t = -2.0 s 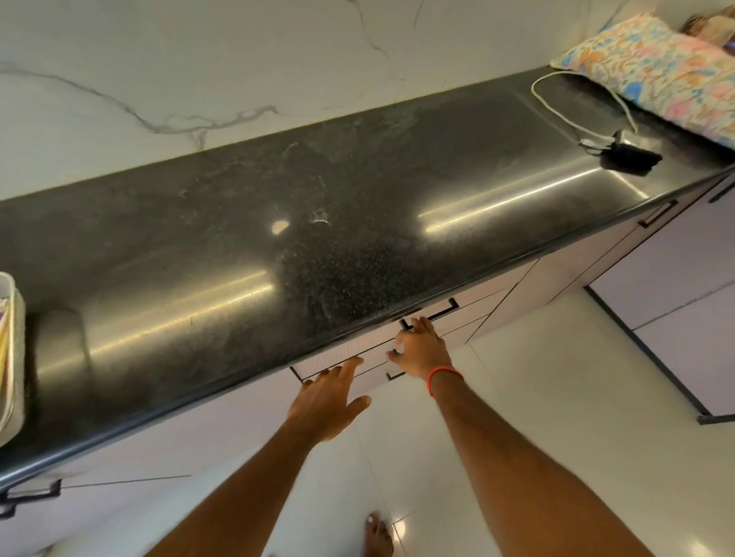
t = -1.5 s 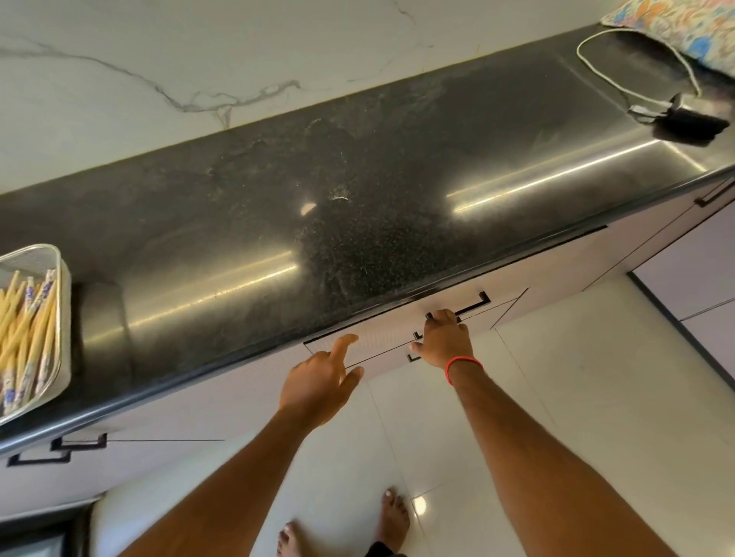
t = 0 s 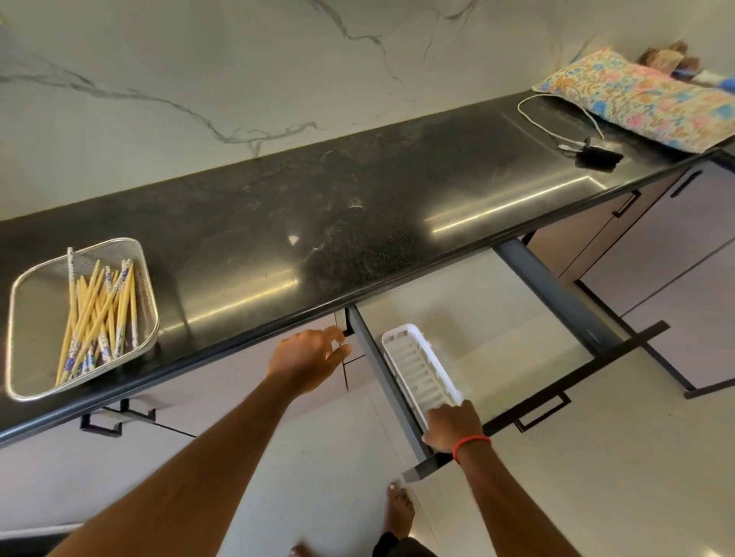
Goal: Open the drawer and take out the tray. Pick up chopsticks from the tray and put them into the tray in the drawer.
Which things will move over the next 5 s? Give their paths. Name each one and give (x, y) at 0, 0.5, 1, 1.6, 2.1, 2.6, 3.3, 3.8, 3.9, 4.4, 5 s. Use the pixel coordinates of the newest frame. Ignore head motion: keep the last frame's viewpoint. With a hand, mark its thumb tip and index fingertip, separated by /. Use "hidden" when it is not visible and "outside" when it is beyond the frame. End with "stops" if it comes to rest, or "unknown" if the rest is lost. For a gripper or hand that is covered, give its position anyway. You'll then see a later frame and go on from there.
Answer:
bunch of blue-patterned wooden chopsticks: (98, 316) (98, 316) (98, 316) (98, 316) (98, 316) (92, 299) (51, 293) (73, 320) (78, 324) (80, 331) (67, 335)
left hand: (347, 342)/(341, 335) (312, 345)/(307, 334) (184, 305)/(178, 285) (74, 306)/(73, 296) (66, 283)/(58, 277) (81, 278)/(79, 277) outside (27, 298)/(39, 296) (32, 299)/(44, 297) (30, 307)/(40, 303) (16, 307)/(24, 305)
right hand: (428, 427)/(436, 424) (355, 381)/(367, 378) (229, 326)/(236, 307) (96, 317)/(110, 304) (72, 297)/(83, 287) (73, 305)/(85, 295) (58, 316)/(75, 316) (46, 315)/(33, 295) (44, 318)/(39, 303) (57, 303)/(72, 306) (74, 310)/(84, 313)

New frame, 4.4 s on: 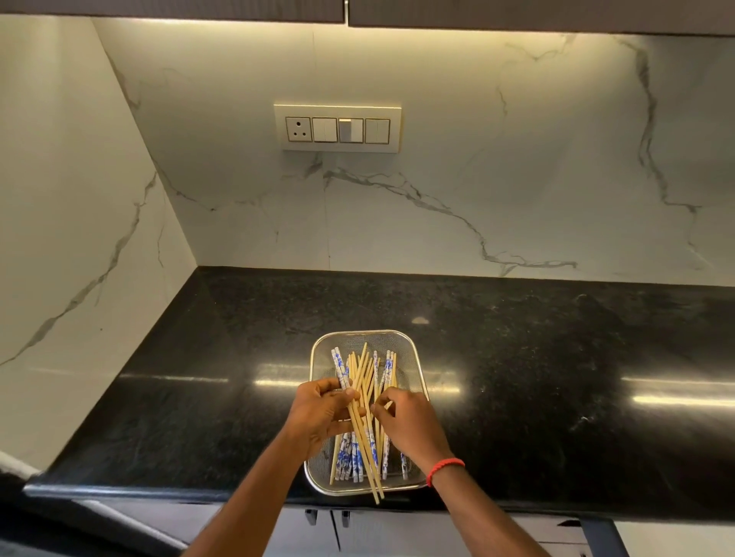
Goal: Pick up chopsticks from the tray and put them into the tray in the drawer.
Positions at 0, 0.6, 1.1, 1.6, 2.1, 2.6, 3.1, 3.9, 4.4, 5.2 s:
bunch of blue-patterned wooden chopsticks: (358, 423) (351, 425) (369, 419) (415, 430) (499, 485) (585, 535) outside outside outside outside
left hand: (351, 395)/(353, 391) (346, 394)/(346, 390) (364, 391)/(367, 388) (415, 398)/(415, 393) (508, 460)/(510, 449) (600, 501)/(602, 490) outside outside outside outside
right hand: (371, 401)/(375, 404) (371, 406)/(372, 409) (380, 414)/(384, 428) (413, 430)/(422, 438) (497, 495)/(526, 464) (589, 532)/(590, 517) outside outside outside outside

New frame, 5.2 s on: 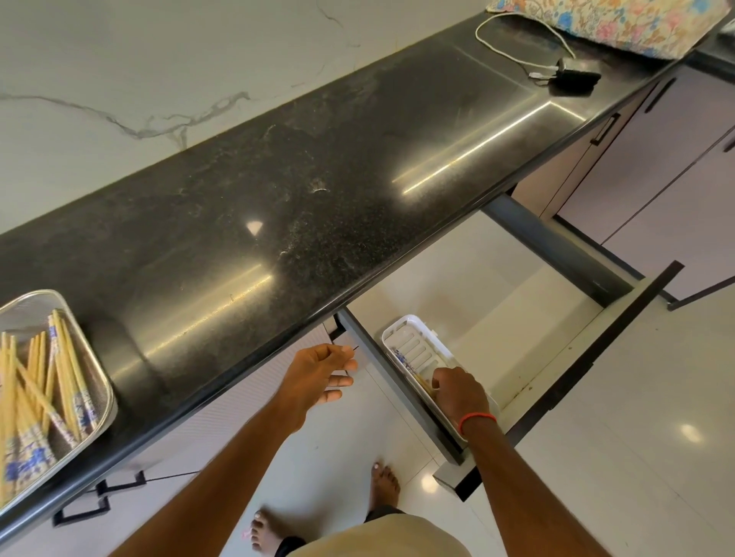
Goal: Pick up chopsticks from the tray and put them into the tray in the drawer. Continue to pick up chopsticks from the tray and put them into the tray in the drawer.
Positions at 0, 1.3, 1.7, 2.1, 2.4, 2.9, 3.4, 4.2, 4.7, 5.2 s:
bunch of blue-patterned wooden chopsticks: hidden (51, 385) (51, 385) (32, 387) outside outside outside outside outside outside
left hand: (345, 349)/(353, 356) outside outside outside outside outside outside outside outside outside
right hand: (439, 383)/(439, 392) (36, 377)/(54, 371) (5, 409)/(14, 392) (10, 399)/(6, 382) outside (1, 394)/(3, 370) (22, 408)/(26, 393) outside outside (20, 401)/(10, 367)

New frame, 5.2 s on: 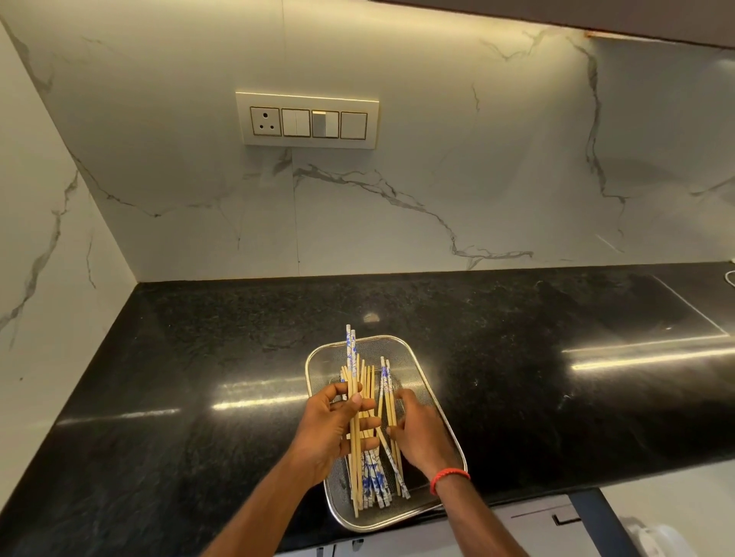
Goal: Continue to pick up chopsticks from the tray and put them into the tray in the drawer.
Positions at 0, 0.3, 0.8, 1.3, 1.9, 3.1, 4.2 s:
bunch of blue-patterned wooden chopsticks: (354, 416) (365, 408) (437, 421) (530, 457) (656, 542) outside outside
left hand: (357, 399)/(362, 391) (373, 391)/(375, 384) (441, 403)/(445, 401) (542, 445)/(548, 443) (678, 529)/(691, 541) outside outside
right hand: (390, 425)/(390, 393) (393, 412)/(397, 386) (438, 429)/(445, 414) (537, 460)/(550, 435) (663, 537)/(674, 508) outside outside

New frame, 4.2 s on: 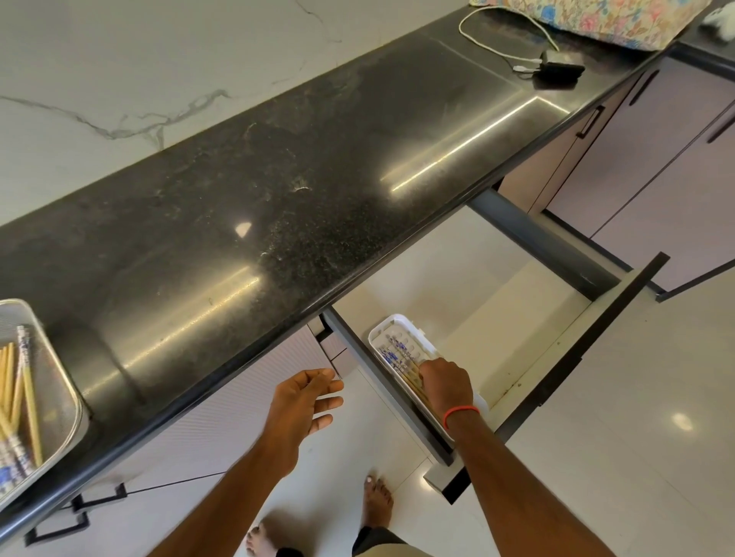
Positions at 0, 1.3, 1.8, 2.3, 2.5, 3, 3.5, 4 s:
bunch of blue-patterned wooden chopsticks: (30, 396) (30, 396) (30, 396) (30, 396) (30, 396) (30, 396) (30, 396) (8, 392)
left hand: (324, 372)/(336, 376) (310, 398)/(324, 402) (307, 390)/(318, 395) (281, 350)/(287, 356) (219, 341)/(232, 341) outside outside outside
right hand: (427, 376)/(428, 377) (429, 380)/(426, 376) (438, 384)/(434, 380) (332, 331)/(345, 336) (279, 320)/(288, 314) (43, 372)/(48, 370) outside outside

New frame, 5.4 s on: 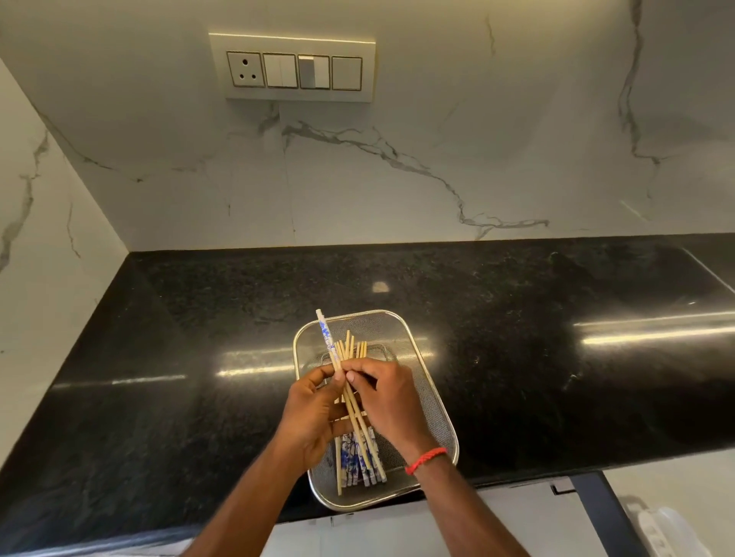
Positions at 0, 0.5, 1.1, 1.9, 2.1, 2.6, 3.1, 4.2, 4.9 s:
bunch of blue-patterned wooden chopsticks: (346, 390) (328, 397) (378, 395) (557, 482) (610, 511) outside outside outside outside
left hand: (342, 376)/(352, 372) (320, 378)/(328, 373) (379, 381)/(387, 373) (572, 482)/(583, 448) (627, 514)/(638, 466) outside/(729, 502) outside outside outside
right hand: (350, 371)/(341, 362) (365, 419)/(364, 392) (440, 357)/(434, 362) (577, 447)/(581, 429) (637, 471)/(635, 450) outside outside outside outside

